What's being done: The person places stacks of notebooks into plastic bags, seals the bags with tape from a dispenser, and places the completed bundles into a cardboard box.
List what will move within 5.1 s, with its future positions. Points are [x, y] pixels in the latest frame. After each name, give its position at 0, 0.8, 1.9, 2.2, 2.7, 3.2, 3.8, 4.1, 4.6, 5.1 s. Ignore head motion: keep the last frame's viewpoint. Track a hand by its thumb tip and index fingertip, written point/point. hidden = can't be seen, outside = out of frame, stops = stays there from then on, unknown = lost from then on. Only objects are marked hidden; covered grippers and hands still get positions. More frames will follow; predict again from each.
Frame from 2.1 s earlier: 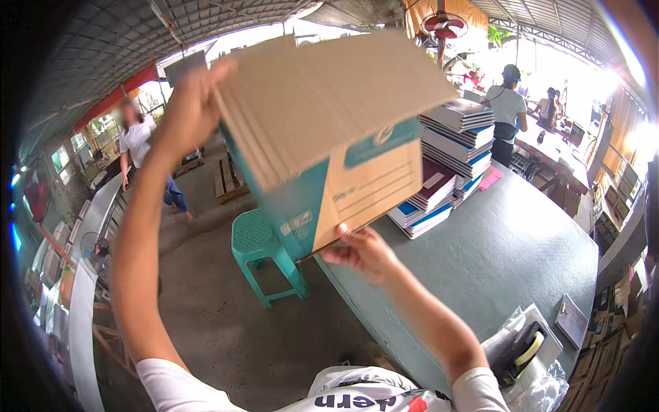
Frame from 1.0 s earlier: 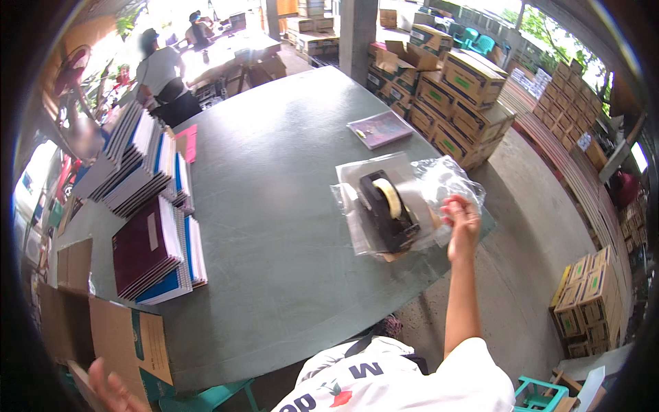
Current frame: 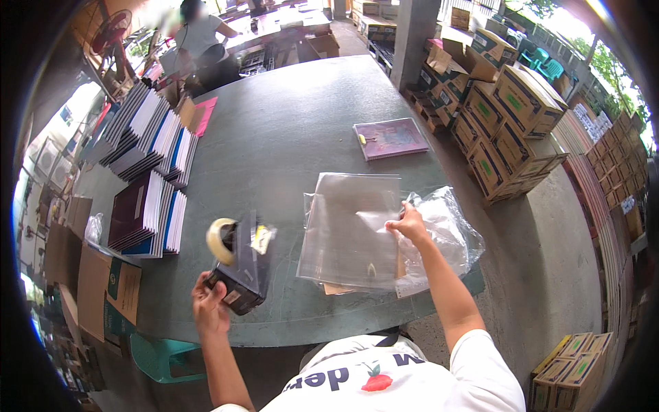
black tape dispenser: [240, 263] [192, 284] stops
crumpled clear plastic bag: [443, 235] [379, 211] [489, 115] [437, 85] [338, 81] [341, 78] [315, 90] [325, 10] [335, 100] [335, 100]
small lilac notebook: [390, 138] [390, 138] [390, 138] [390, 138] [390, 138] [390, 138] [390, 138] [390, 138] [392, 147] [404, 121]
brown paper sheet: [345, 287] [345, 287] [355, 280] [362, 276] [370, 260] [366, 256] stops
clear plastic wrapping sheets: [350, 231] [296, 260] [303, 246] [303, 243] [297, 242] [305, 229] stops
left hand: [224, 280]/[217, 273] [188, 312]/[176, 305] [377, 258]/[384, 241] [375, 255]/[374, 249] [376, 256]/[374, 248] [310, 96]/[308, 94] [276, 44]/[280, 44] [277, 6]/[282, 6] [336, 179]/[335, 171] [268, 222]/[266, 215]
right hand: [383, 222]/[399, 204] [377, 221]/[404, 190] [509, 164]/[505, 147] [459, 122]/[455, 114] [347, 87]/[341, 89] [349, 84]/[365, 55] [360, 33]/[358, 37] outside [418, 156]/[430, 151] [437, 118]/[435, 113]

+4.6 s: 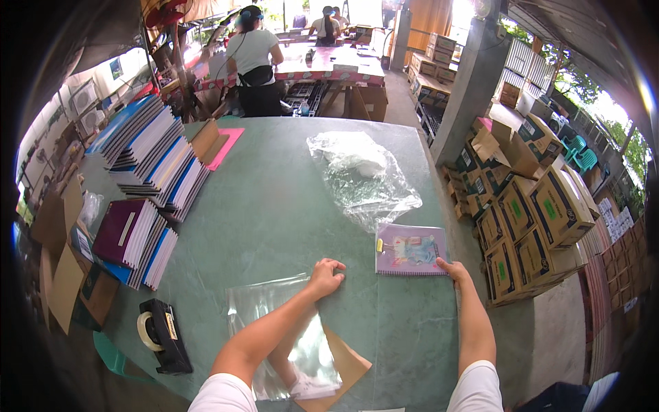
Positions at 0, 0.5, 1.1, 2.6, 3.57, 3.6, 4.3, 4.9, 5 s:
small lilac notebook: [411, 250] [433, 235] [353, 180] stops
clear plastic wrapping sheets: [283, 338] [283, 338] [275, 341] [258, 322] [268, 373] [288, 383] [266, 354] [266, 331] [265, 330]
left hand: [339, 277]/[341, 266] [251, 302]/[252, 294] [248, 348]/[230, 332] [249, 342]/[231, 325] [253, 343]/[255, 324] [259, 352]/[261, 334] [278, 393]/[278, 387] [288, 375]/[290, 369] [286, 367]/[290, 363]
right hand: [436, 267]/[450, 261] [470, 238]/[469, 230] [374, 284]/[373, 266] [322, 259]/[324, 265] [351, 384]/[348, 390] [341, 386]/[340, 396] [316, 375]/[299, 372] [298, 377]/[297, 368] [299, 375]/[297, 367]

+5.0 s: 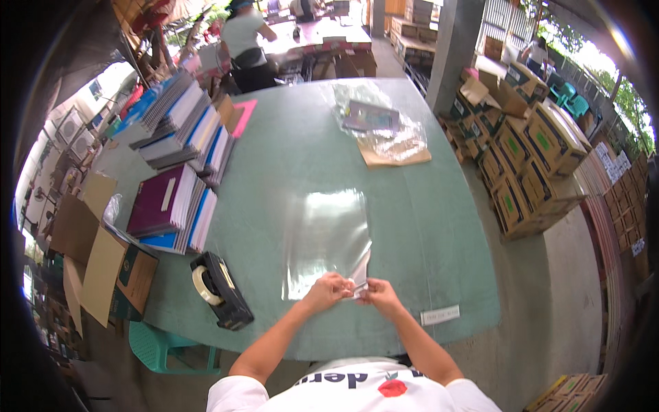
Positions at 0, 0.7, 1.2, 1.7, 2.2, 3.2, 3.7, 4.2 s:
clear plastic wrapping sheets: [325, 245] [337, 244] [340, 249] [343, 253] [339, 258] [360, 255] [339, 249] [335, 250]
left hand: [344, 289]/[347, 285] [287, 171]/[280, 160] [382, 253]/[371, 256] [383, 262]/[374, 266] [373, 263]/[370, 269] [389, 226]/[372, 228] [210, 244]/[206, 236] [250, 312]/[214, 317]
right hand: [357, 295]/[354, 288] [404, 252]/[382, 254] [384, 285]/[391, 266] [407, 252]/[399, 251] [381, 216]/[379, 220] [379, 229]/[377, 225] [446, 228]/[449, 235] [395, 295]/[383, 266]

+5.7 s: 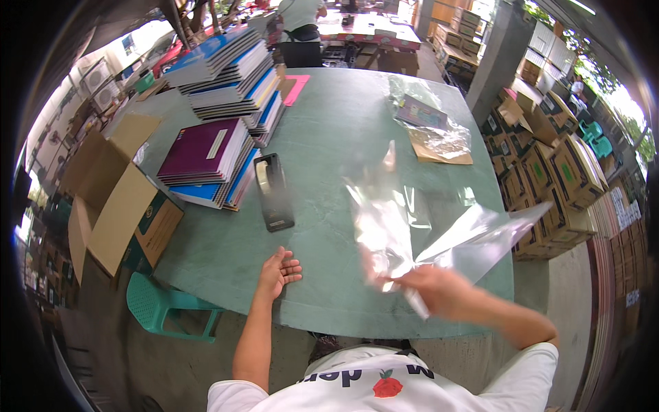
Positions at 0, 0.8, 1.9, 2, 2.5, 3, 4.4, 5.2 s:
black tape dispenser: [273, 192] [273, 192] [202, 260] [203, 259] stops
clear plastic wrapping sheets: [422, 235] [395, 261] [397, 265] [393, 264] [374, 242] [363, 247] stops
left hand: [282, 247]/[288, 251] [275, 230]/[267, 233] [220, 292]/[205, 285] [219, 292]/[202, 284] [302, 255]/[297, 244] [315, 276]/[307, 249] [301, 358]/[309, 355] [324, 359]/[325, 356]
right hand: [417, 295]/[392, 270] [362, 279]/[370, 254] [465, 339]/[454, 347] [427, 348]/[412, 349] [356, 316]/[339, 320] [358, 252]/[371, 231] [347, 370]/[341, 361] [372, 371]/[366, 365]

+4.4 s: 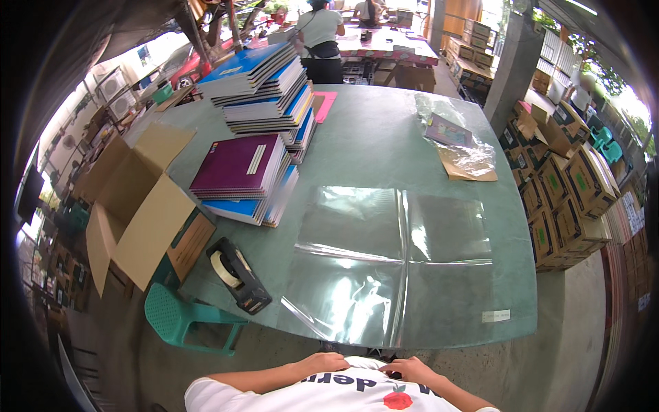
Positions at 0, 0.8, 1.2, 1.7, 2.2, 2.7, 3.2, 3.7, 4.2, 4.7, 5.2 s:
open cardboard box: [147, 221] [147, 221] [147, 221] [147, 221] [144, 200] stops
black tape dispenser: [237, 275] [237, 275] [237, 275] [240, 273] [225, 258] stops
stack of spiral notebooks with maroon and blue covers: [238, 166] [238, 166] [238, 166] [238, 166] [238, 166] [238, 171] [255, 183] [407, 269] [396, 280] [401, 266] [400, 263]
left hand: [339, 373]/[346, 370] [362, 372]/[363, 370] [249, 273]/[250, 268] [220, 269]/[228, 268] [192, 223]/[194, 225] [204, 180]/[204, 184] [256, 205]/[259, 173] [366, 292]/[352, 249] [368, 307]/[360, 277] [379, 276]/[360, 277] [381, 274]/[362, 274]
right hand: [383, 382]/[377, 374] [407, 382]/[400, 376] [351, 274]/[344, 268] [243, 256]/[247, 258] [280, 165]/[289, 167] [271, 170]/[275, 179] [314, 178]/[303, 185] [430, 297]/[454, 251] [410, 317]/[427, 283] [418, 287]/[423, 290] [417, 286]/[429, 295]

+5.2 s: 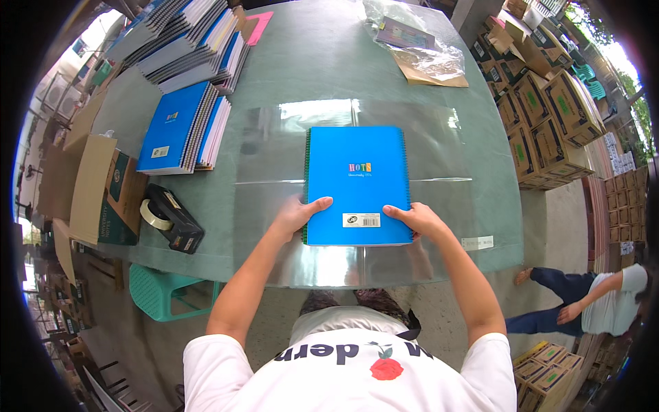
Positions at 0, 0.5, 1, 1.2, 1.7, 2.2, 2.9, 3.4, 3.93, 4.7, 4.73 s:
clear plastic wrapping sheets: [353, 185] [353, 185] [353, 185] [353, 185] [353, 185] [360, 186] [364, 189] [364, 185] [365, 187] [363, 201] [362, 200]
left hand: [334, 201]/[316, 202] [332, 200]/[315, 196] [330, 192]/[311, 202] [315, 207]/[310, 219] [390, 245]/[381, 237] [447, 252]/[439, 249] [443, 275]/[449, 265] [442, 276]/[442, 273] [376, 174]/[367, 149] [398, 142]/[390, 103] [406, 141]/[399, 100]
right hand: [382, 211]/[399, 219] [393, 202]/[397, 212] [393, 209]/[404, 213] [396, 226]/[404, 216] [464, 219]/[446, 220] [461, 256]/[465, 254] [467, 260]/[465, 262] [458, 267]/[454, 267] [446, 197]/[454, 208] [344, 206]/[348, 207] [343, 203]/[348, 207]

